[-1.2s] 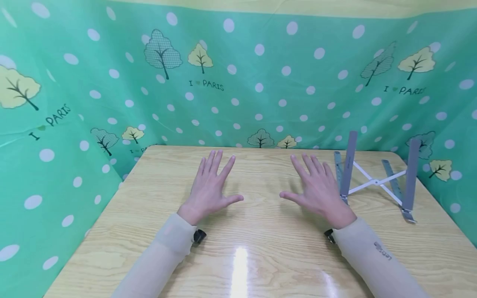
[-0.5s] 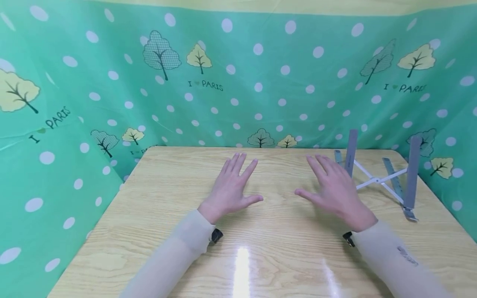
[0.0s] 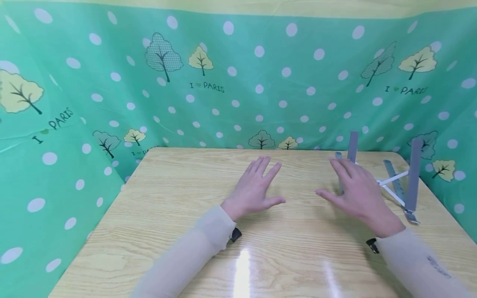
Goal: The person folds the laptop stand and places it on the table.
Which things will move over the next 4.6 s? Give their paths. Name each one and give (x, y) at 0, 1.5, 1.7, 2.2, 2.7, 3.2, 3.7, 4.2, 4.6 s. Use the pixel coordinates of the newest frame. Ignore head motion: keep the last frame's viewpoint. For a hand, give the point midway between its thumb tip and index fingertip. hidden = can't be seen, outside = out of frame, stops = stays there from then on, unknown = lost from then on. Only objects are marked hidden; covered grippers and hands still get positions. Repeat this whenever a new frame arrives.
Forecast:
gray folding laptop stand: (381, 183) (381, 183) (381, 183) (381, 183) (380, 181) (380, 182) (378, 182) (375, 182) (369, 182)
left hand: (281, 182) (331, 176) (334, 174) (345, 171) (350, 168) (347, 166) (346, 166) (342, 165) (337, 165)
right hand: (324, 177) (397, 169) (404, 169) (414, 167) (417, 166) (418, 166) (416, 167) (413, 167) (407, 167)

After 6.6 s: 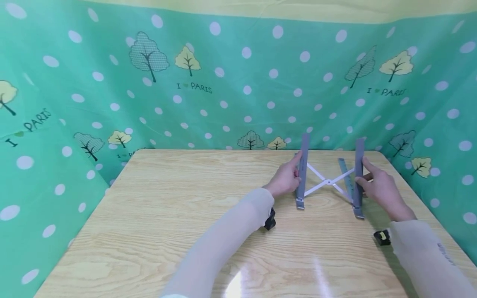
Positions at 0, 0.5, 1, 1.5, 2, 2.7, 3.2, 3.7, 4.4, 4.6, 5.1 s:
gray folding laptop stand: (329, 182) (322, 183) (316, 182) (307, 182) (297, 182) (286, 181) (280, 182) (273, 182) (262, 183) (259, 184) (253, 184)
left hand: (299, 165) (293, 166) (286, 166) (277, 166) (266, 168) (255, 168) (249, 169) (242, 170) (230, 171) (227, 171) (220, 172)
right hand: (361, 167) (354, 167) (347, 166) (336, 165) (326, 165) (314, 164) (307, 163) (299, 163) (287, 164) (284, 164) (277, 165)

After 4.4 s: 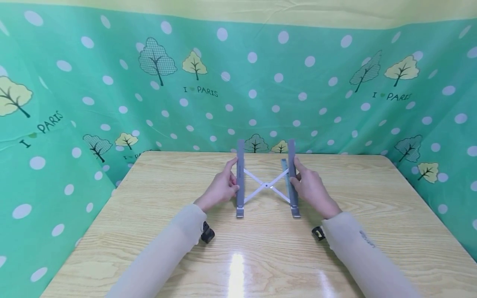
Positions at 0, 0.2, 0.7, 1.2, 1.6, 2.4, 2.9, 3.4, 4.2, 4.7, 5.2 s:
gray folding laptop stand: (267, 185) (264, 186) (258, 187) (255, 187) (255, 187) (256, 187) (255, 187) (255, 187) (256, 187) (255, 187) (255, 183)
left hand: (235, 173) (232, 173) (225, 175) (223, 175) (223, 173) (223, 174) (223, 174) (224, 174) (224, 175) (224, 175) (230, 177)
right hand: (291, 167) (289, 167) (282, 168) (279, 168) (281, 170) (283, 172) stops

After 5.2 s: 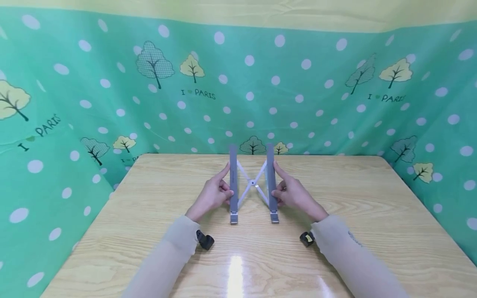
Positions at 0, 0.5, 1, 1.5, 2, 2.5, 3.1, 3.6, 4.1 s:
left hand: (228, 178) (231, 179) (241, 181) (244, 181) (243, 182) (244, 181) (242, 200) (240, 214) (237, 211)
right hand: (273, 177) (268, 179) (257, 181) (256, 181) (258, 177) (258, 184) (264, 163) stops

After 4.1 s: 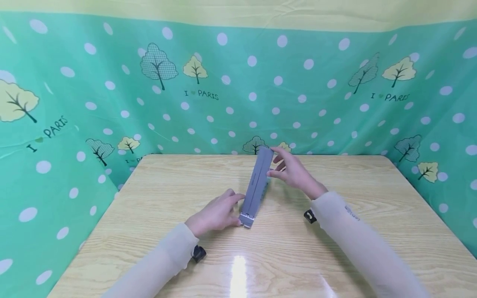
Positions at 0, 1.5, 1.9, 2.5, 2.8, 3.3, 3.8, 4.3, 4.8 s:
gray folding laptop stand: (257, 185) (258, 185) (261, 186) (261, 188) (261, 188) (261, 187) (260, 189) (260, 192) (259, 195)
left hand: (240, 211) (234, 211) (231, 207) (227, 200) (227, 200) (222, 204) (220, 198) (222, 189) (226, 183)
right hand: (267, 160) (268, 160) (273, 166) (276, 173) (277, 170) (283, 166) (283, 172) (279, 182) (273, 191)

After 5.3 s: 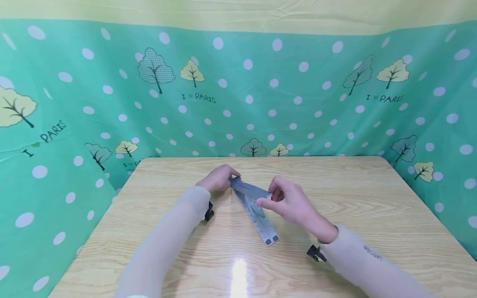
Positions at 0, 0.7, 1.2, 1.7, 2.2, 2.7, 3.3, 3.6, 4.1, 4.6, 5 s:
left hand: (230, 180) (237, 179) (235, 182) (241, 180) (239, 180) (237, 199) (241, 207) (242, 209) (243, 212) (244, 212) (244, 208)
right hand: (262, 201) (254, 202) (255, 199) (252, 201) (254, 199) (258, 208) (259, 206) (258, 207) (255, 209) (255, 209) (256, 205)

